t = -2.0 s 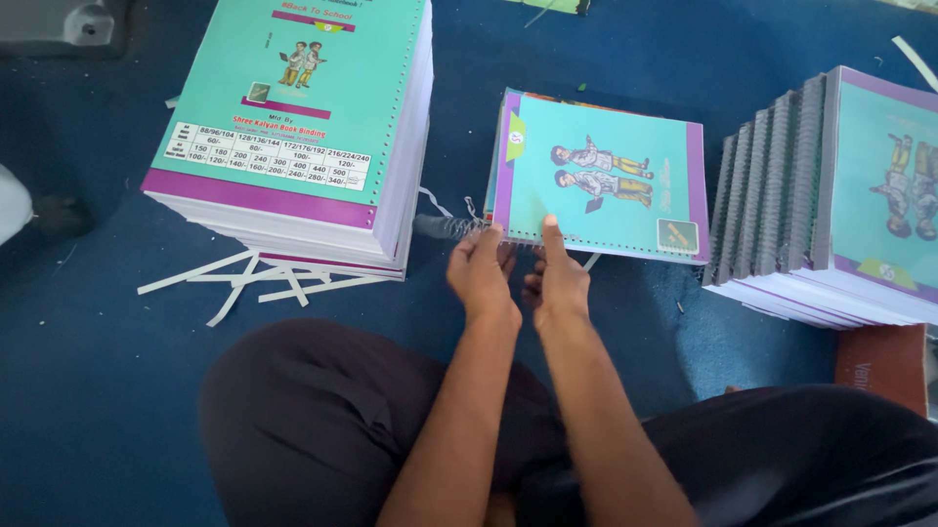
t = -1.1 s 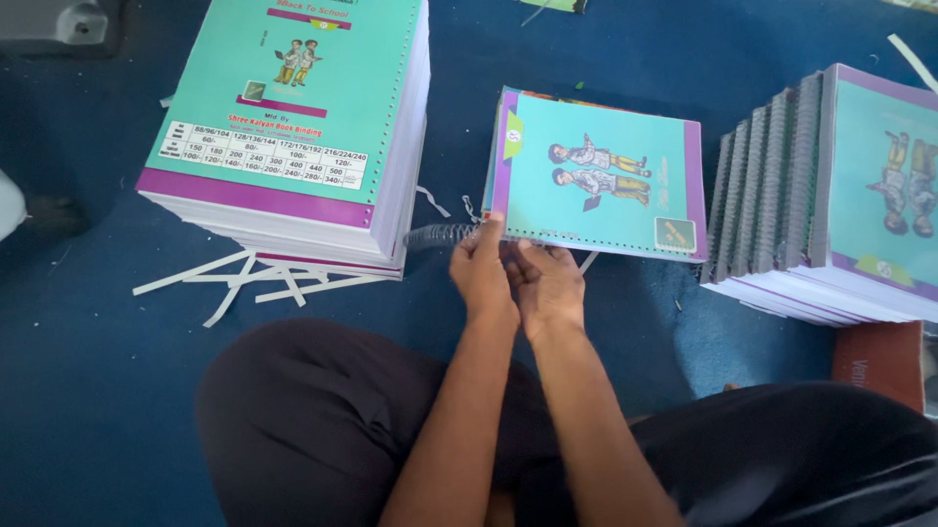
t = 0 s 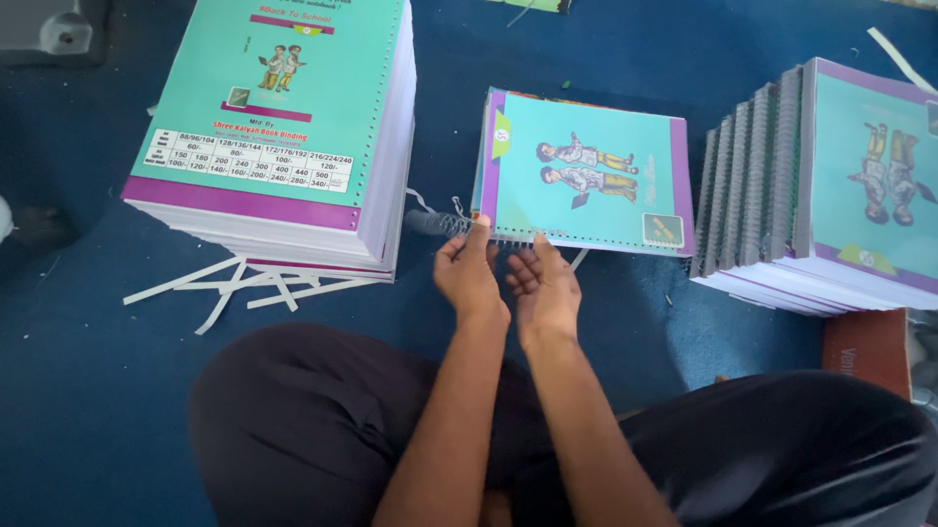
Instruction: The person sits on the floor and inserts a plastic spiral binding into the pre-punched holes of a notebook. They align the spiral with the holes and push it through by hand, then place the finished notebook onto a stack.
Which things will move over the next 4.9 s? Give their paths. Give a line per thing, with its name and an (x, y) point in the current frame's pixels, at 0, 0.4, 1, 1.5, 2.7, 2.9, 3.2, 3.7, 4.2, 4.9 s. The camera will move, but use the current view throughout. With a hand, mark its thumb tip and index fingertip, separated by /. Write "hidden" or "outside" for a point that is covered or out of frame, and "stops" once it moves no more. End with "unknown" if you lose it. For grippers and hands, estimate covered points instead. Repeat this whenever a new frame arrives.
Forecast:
left hand: (481, 221)/(468, 233) (480, 219)/(469, 235) (475, 234)/(476, 227) (486, 215)/(480, 230) (491, 217)/(473, 228) (478, 221)/(486, 226) (497, 226)/(475, 235) (493, 220)/(476, 230) (491, 222)/(481, 233) (475, 231)/(466, 225)
right hand: (544, 237)/(537, 243) (546, 248)/(540, 246) (550, 225)/(531, 244) (531, 235)/(532, 224) (526, 237)/(519, 228) (534, 230)/(524, 235) (534, 225)/(523, 243) (553, 247)/(553, 247) (553, 235)/(538, 247) (560, 228)/(531, 244)

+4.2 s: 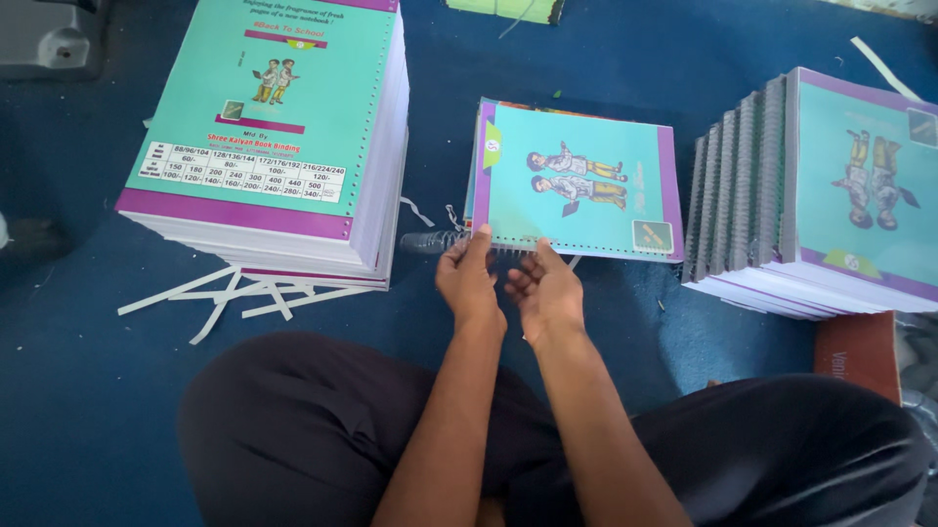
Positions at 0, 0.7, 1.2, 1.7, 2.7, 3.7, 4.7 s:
left hand: (483, 229)/(474, 240) (468, 238)/(459, 232) (470, 223)/(474, 234) (464, 240)/(457, 229) (497, 230)/(487, 239) (479, 229)/(484, 232) (492, 224)/(481, 239)
right hand: (546, 241)/(531, 253) (552, 234)/(524, 250) (541, 248)/(526, 253) (544, 244)/(522, 249) (532, 236)/(524, 234) (530, 234)/(528, 239) (552, 257)/(548, 255)

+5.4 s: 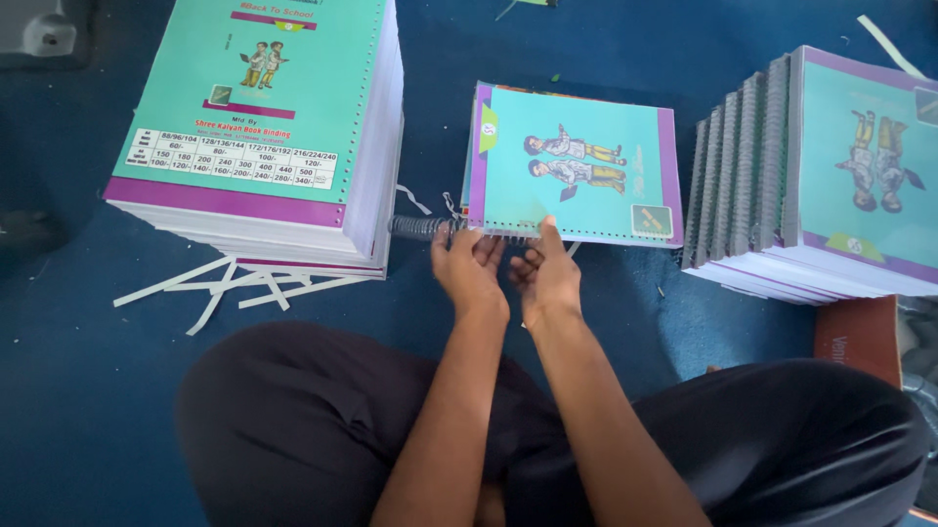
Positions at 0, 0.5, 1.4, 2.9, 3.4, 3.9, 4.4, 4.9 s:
left hand: (474, 231)/(446, 223) (479, 223)/(453, 225) (491, 226)/(467, 218) (478, 219)/(474, 230) (489, 220)/(476, 232) (489, 219)/(479, 232) (478, 227)/(476, 221) (491, 223)/(476, 227)
right hand: (552, 221)/(530, 241) (565, 213)/(534, 226) (556, 220)/(536, 241) (530, 235)/(527, 232) (553, 241)/(552, 244) (554, 247)/(558, 251) (559, 233)/(542, 246) (552, 235)/(536, 228)

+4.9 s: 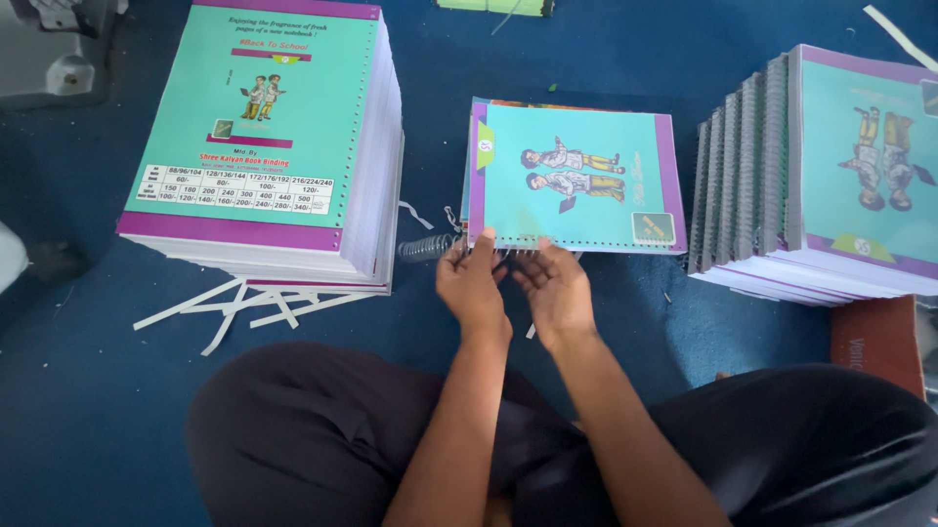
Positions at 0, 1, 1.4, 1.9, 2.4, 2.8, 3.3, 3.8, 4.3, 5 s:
right hand: (549, 243)/(534, 237) (532, 246)/(534, 241) (536, 245)/(532, 237) (537, 243)/(540, 256) (557, 254)/(555, 258) (562, 242)/(557, 250) (566, 240)/(549, 252) (562, 235)/(544, 232) (554, 230)/(546, 244) (549, 234)/(542, 248)

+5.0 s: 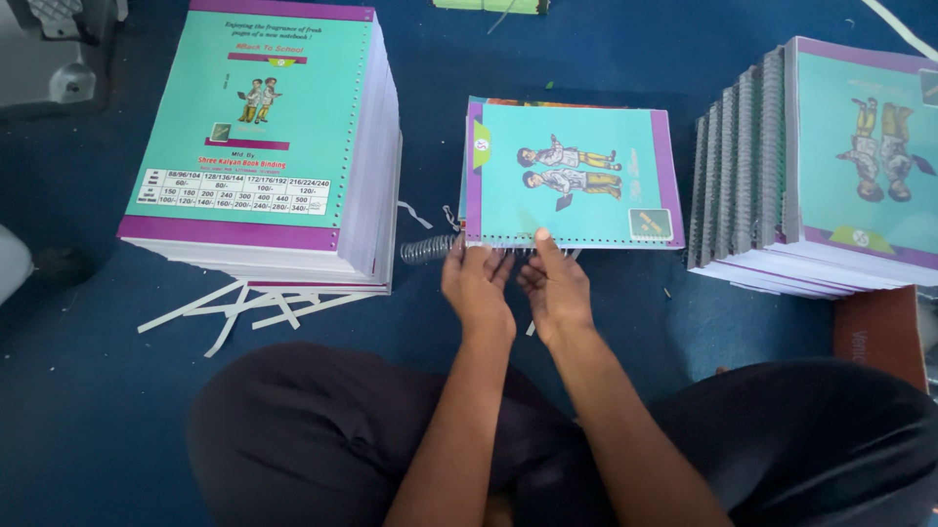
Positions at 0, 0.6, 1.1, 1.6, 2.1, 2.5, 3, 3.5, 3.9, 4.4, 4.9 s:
left hand: (481, 242)/(471, 231) (479, 242)/(468, 234) (476, 231)/(471, 246) (477, 233)/(472, 244) (468, 239)/(466, 235) (474, 241)/(468, 232) (472, 240)/(472, 238) (489, 236)/(485, 238) (520, 240)/(515, 231) (529, 243)/(520, 231) (492, 242)/(495, 237)
right hand: (546, 233)/(540, 247) (551, 233)/(544, 251) (564, 258)/(560, 256) (566, 250)/(568, 254) (573, 245)/(549, 255) (572, 246)/(550, 253) (568, 240)/(550, 252) (563, 233)/(545, 253) (563, 250)/(558, 249) (563, 244)/(556, 254) (575, 228)/(553, 241)

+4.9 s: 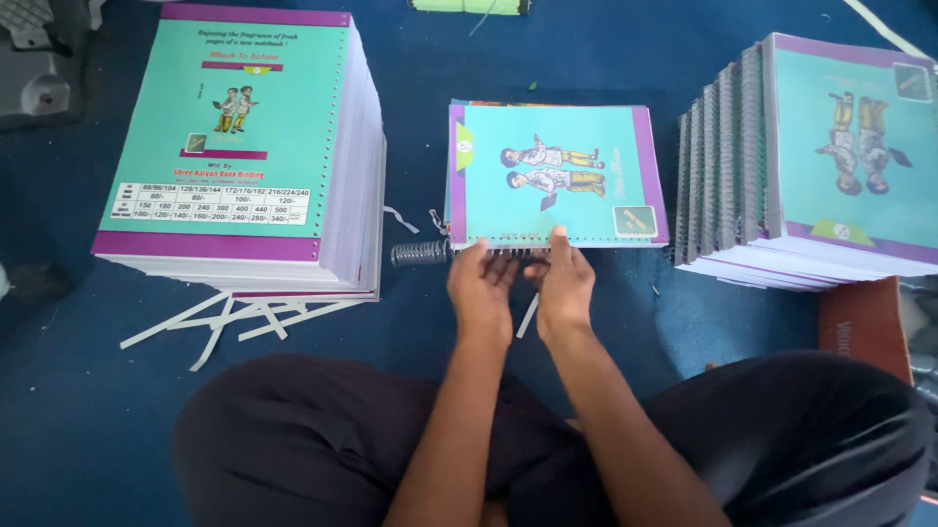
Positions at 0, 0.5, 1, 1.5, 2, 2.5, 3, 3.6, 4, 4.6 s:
left hand: (478, 245)/(482, 240) (466, 236)/(466, 249) (453, 244)/(456, 233) (464, 234)/(468, 248) (493, 233)/(483, 243) (467, 241)/(468, 244) (461, 245)/(465, 236) (479, 237)/(478, 241) (472, 231)/(474, 253) (469, 235)/(472, 246)
right hand: (561, 229)/(539, 243) (556, 237)/(537, 245) (555, 231)/(539, 256) (524, 249)/(532, 236) (520, 251)/(522, 232) (533, 233)/(517, 241) (529, 237)/(529, 247) (536, 239)/(535, 244) (554, 259)/(550, 256) (560, 247)/(555, 253)

